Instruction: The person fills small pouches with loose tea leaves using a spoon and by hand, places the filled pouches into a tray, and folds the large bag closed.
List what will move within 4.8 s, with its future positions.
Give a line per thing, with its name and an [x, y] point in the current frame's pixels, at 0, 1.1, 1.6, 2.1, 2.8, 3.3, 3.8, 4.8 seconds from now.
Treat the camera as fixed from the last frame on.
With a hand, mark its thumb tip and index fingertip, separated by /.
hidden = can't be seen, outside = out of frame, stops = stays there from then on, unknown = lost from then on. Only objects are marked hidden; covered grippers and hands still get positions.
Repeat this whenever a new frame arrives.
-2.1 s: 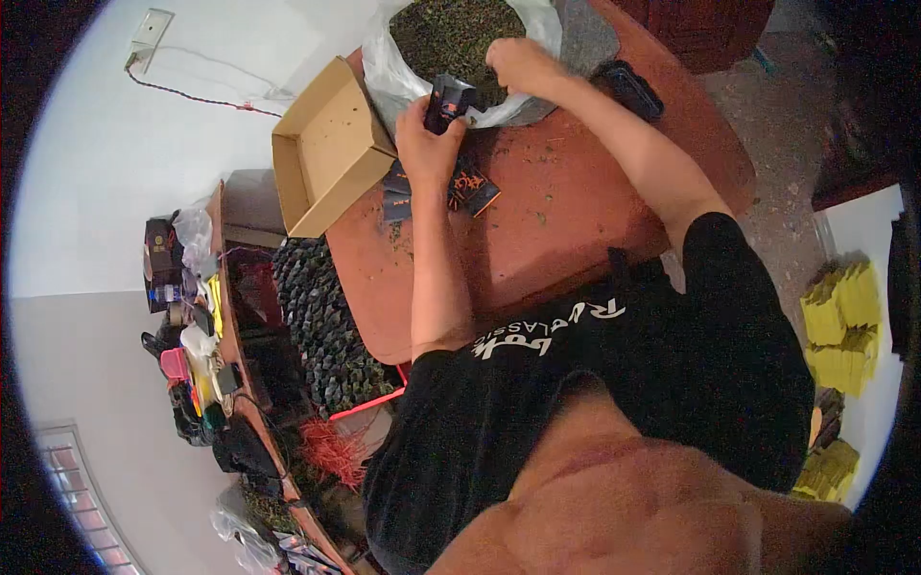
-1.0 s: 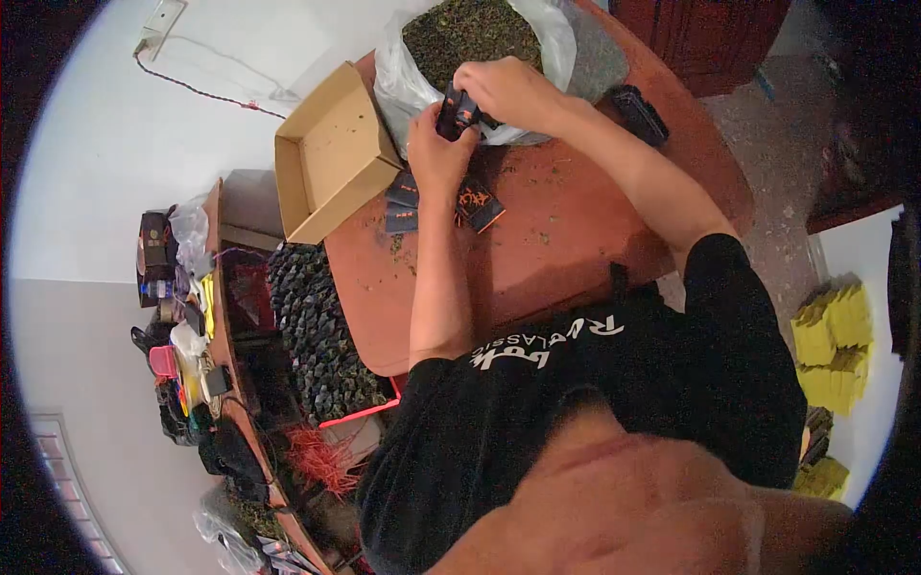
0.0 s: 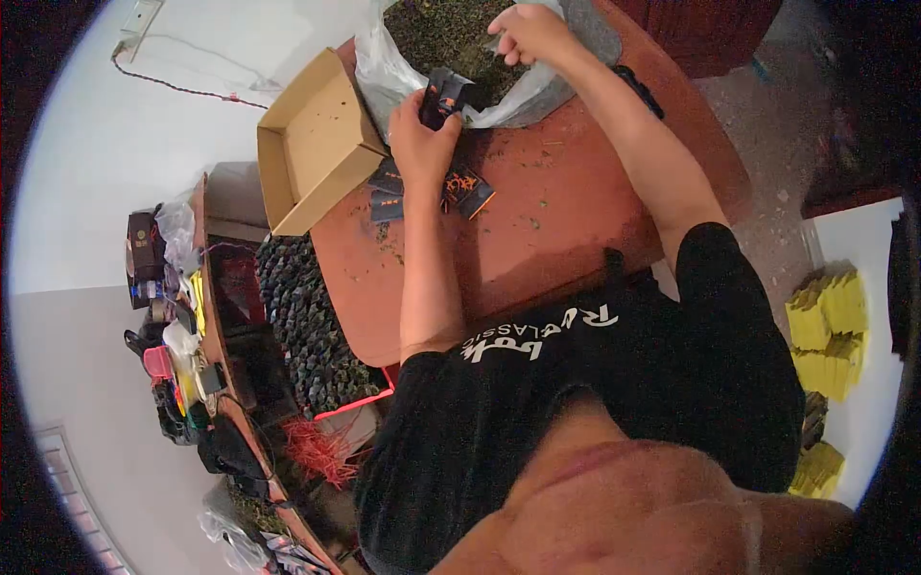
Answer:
metal spoon: [497, 46] [469, 53] [527, 56] [525, 76] [516, 92] [507, 101] [507, 109] [486, 130]
small black tea pouch: [445, 98] [412, 99] [325, 279] [349, 428] [350, 410] [355, 391] hidden hidden
small black tea pouch: [466, 190] [466, 190] [466, 190] [466, 190] [466, 190] [466, 190] [466, 190] [460, 168]
left hand: [453, 116]/[426, 94] [435, 117]/[396, 103] [349, 281]/[309, 271] [358, 411]/[337, 425] [363, 397]/[336, 410] [376, 380]/[335, 392] [373, 375]/[336, 389] [475, 180]/[446, 151]
right hand: [499, 20]/[493, 32] [507, 45]/[490, 40] [565, 56]/[549, 43] [553, 56]/[541, 51] [541, 70]/[527, 68] [531, 76]/[517, 74] [529, 81]/[517, 80] [508, 99]/[495, 103]

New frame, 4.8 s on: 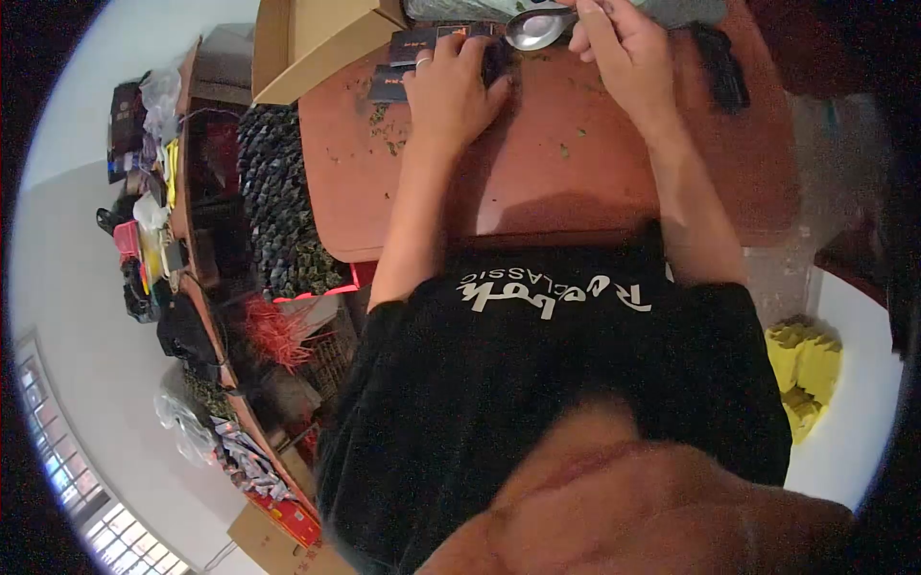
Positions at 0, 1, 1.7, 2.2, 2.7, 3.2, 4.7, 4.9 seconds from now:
metal spoon: [544, 24] [544, 54] [559, 54] [567, 59] [556, 64] [546, 58] outside outside
small black tea pouch: [494, 60] [515, 75] [517, 74] [513, 75] [522, 73] [501, 67] outside outside
left hand: [508, 79]/[481, 37] [510, 98]/[499, 43] [511, 102]/[494, 36] [512, 101]/[488, 55] [518, 101]/[497, 55] [503, 93]/[481, 50] outside outside
right hand: outside [569, 23]/[549, 33] [568, 34]/[546, 40] [583, 26]/[560, 31] [576, 26]/[553, 43] [585, 32]/[561, 39] outside outside

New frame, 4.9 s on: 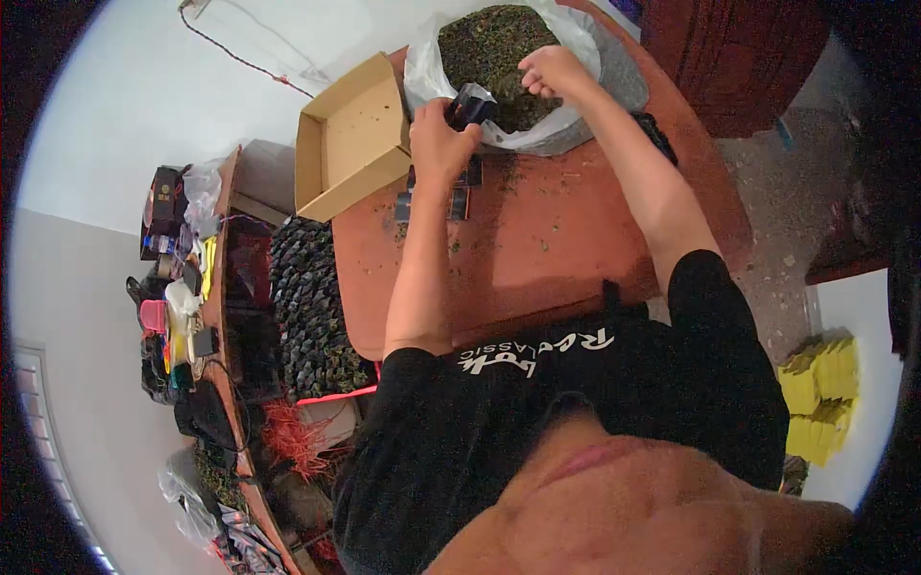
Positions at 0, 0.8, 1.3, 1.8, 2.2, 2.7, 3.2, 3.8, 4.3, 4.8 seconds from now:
metal spoon: [521, 83] [494, 78] [523, 111] [519, 84] [498, 88] [533, 101] [523, 102] [523, 90] [523, 77] [586, 103]
small black tea pouch: [469, 108] [481, 105] [472, 118] [478, 116] [480, 115] [479, 120] [478, 125] [479, 122] [466, 114] [378, 299]
left hand: [469, 127]/[446, 103] [484, 128]/[459, 106] [478, 137]/[455, 118] [480, 135]/[456, 113] [487, 134]/[463, 113] [486, 139]/[463, 119] [483, 143]/[459, 121] [489, 140]/[463, 117] [480, 134]/[447, 113] [396, 310]/[358, 288]
right hand: [527, 57]/[520, 66] [500, 63]/[491, 61] [527, 93]/[533, 94] [536, 55]/[528, 62] [504, 74]/[499, 75] [535, 78]/[538, 74] [527, 76]/[521, 82] [495, 90]/[491, 85] [555, 74]/[543, 63] [620, 98]/[607, 91]

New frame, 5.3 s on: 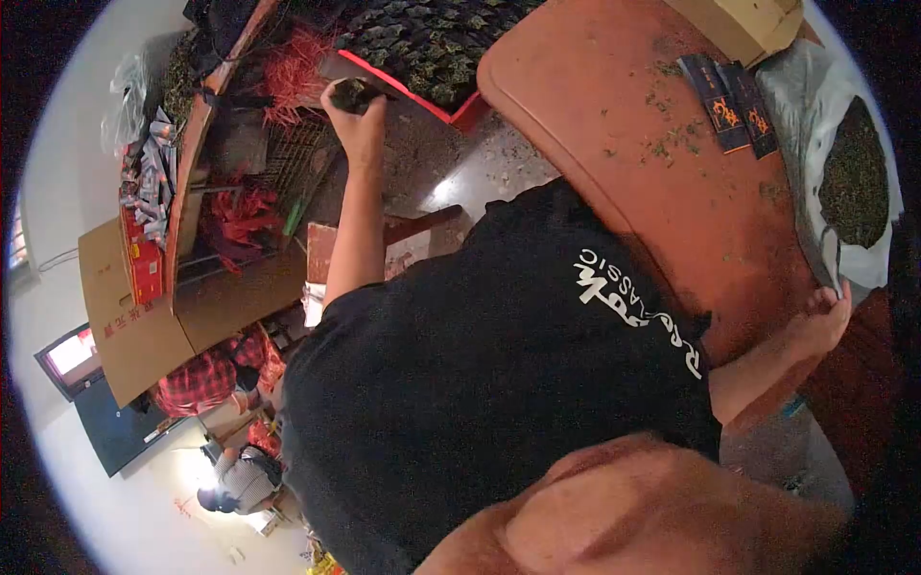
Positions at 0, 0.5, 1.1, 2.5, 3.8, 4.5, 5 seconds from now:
metal spoon: [832, 259] [831, 253] [829, 254] [834, 260] [821, 265] [835, 291] [824, 280]
small black tea pouch: [353, 96] [374, 75] hidden hidden hidden hidden hidden
small black tea pouch: [750, 109] [750, 109] [750, 109] [776, 194] [830, 285] [787, 244] [792, 231]
left hand: [381, 93]/[346, 80] [397, 79]/[366, 66] [411, 65]/[378, 45] [747, 146]/[790, 173] [800, 275]/[858, 247] [762, 244]/[802, 202] [767, 225]/[804, 202]
right hand: [846, 301]/[845, 280] [840, 294]/[839, 276] [839, 291]/[839, 275] [840, 302]/[839, 281] [826, 290]/[831, 271] [836, 341]/[839, 317] [826, 307]/[828, 289]

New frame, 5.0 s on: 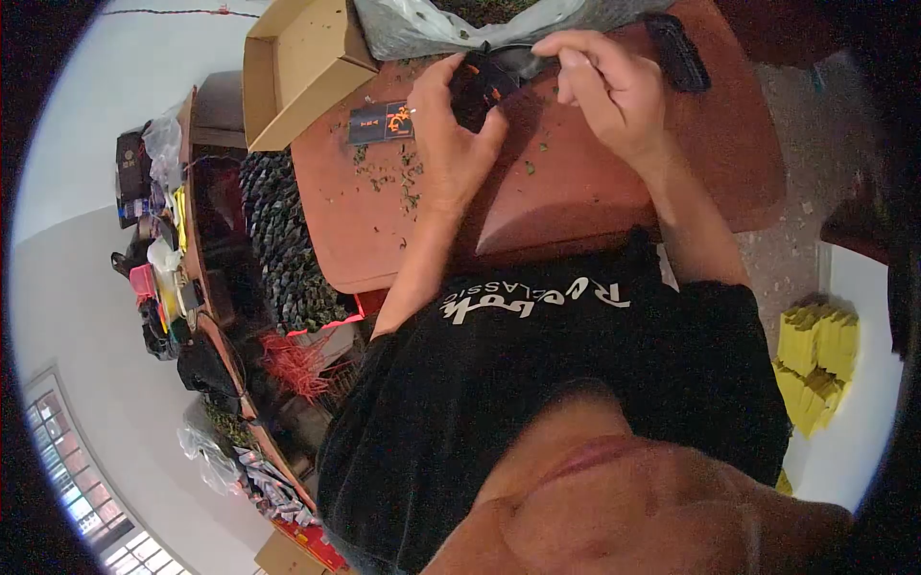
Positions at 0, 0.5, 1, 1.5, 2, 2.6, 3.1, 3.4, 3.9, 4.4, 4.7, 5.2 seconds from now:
metal spoon: [521, 59] [509, 69] [501, 63] [525, 64] [531, 55] [529, 57] [534, 40] [555, 11] outside outside outside outside
small black tea pouch: [482, 89] [480, 94] [481, 89] [498, 75] [490, 68] [485, 70] [486, 61] [465, 63] [452, 56] [448, 38] [450, 15] [467, 13]
left hand: [493, 109]/[458, 60] [491, 109]/[456, 68] [492, 106]/[460, 69] [504, 100]/[477, 57] [506, 90]/[476, 50] [498, 96]/[466, 55] [490, 87]/[463, 54] [473, 79]/[440, 48] [460, 72]/[417, 43] [455, 58]/[413, 32] [455, 38]/[416, 11] [473, 34]/[433, 5]
right hand: [563, 56]/[541, 48] [554, 54]/[530, 59] [538, 74]/[522, 65] [563, 43]/[538, 52] [570, 30]/[542, 41] [581, 25]/[553, 34] [609, 23]/[578, 21] [625, 3]/outside outside outside outside outside

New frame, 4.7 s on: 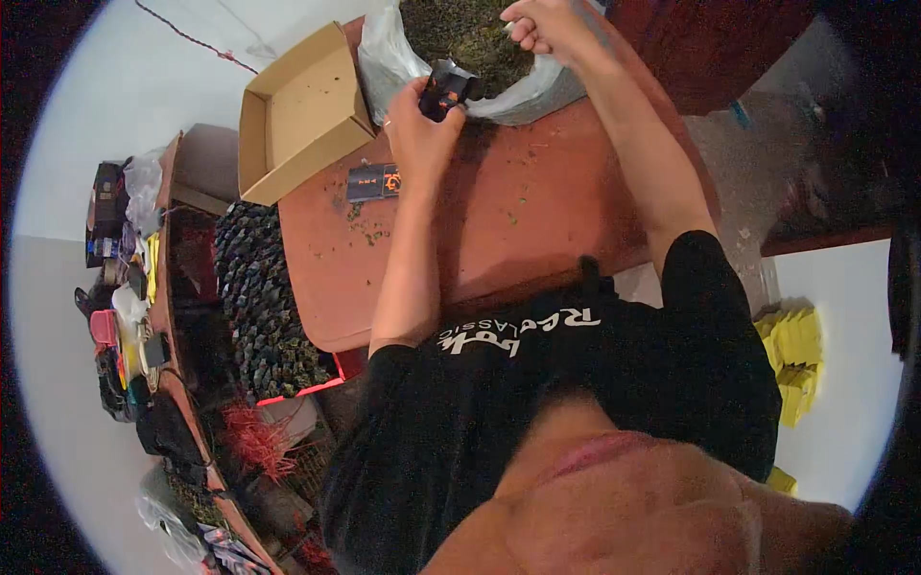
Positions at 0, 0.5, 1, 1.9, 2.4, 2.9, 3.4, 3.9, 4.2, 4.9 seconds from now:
metal spoon: [502, 34] [482, 52] [478, 48] [493, 38] [485, 67] [497, 30] [463, 68] [472, 59] [500, 66] [499, 37]
right hand: [514, 6]/[507, 22] [491, 25]/[486, 34] [501, 20]/[488, 21] [496, 19]/[493, 14] [480, 37]/[474, 43] [509, 0]/[501, 21] [465, 51]/[462, 48] [493, 17]/[489, 25] [503, 36]/[500, 32] [522, 9]/[509, 24]

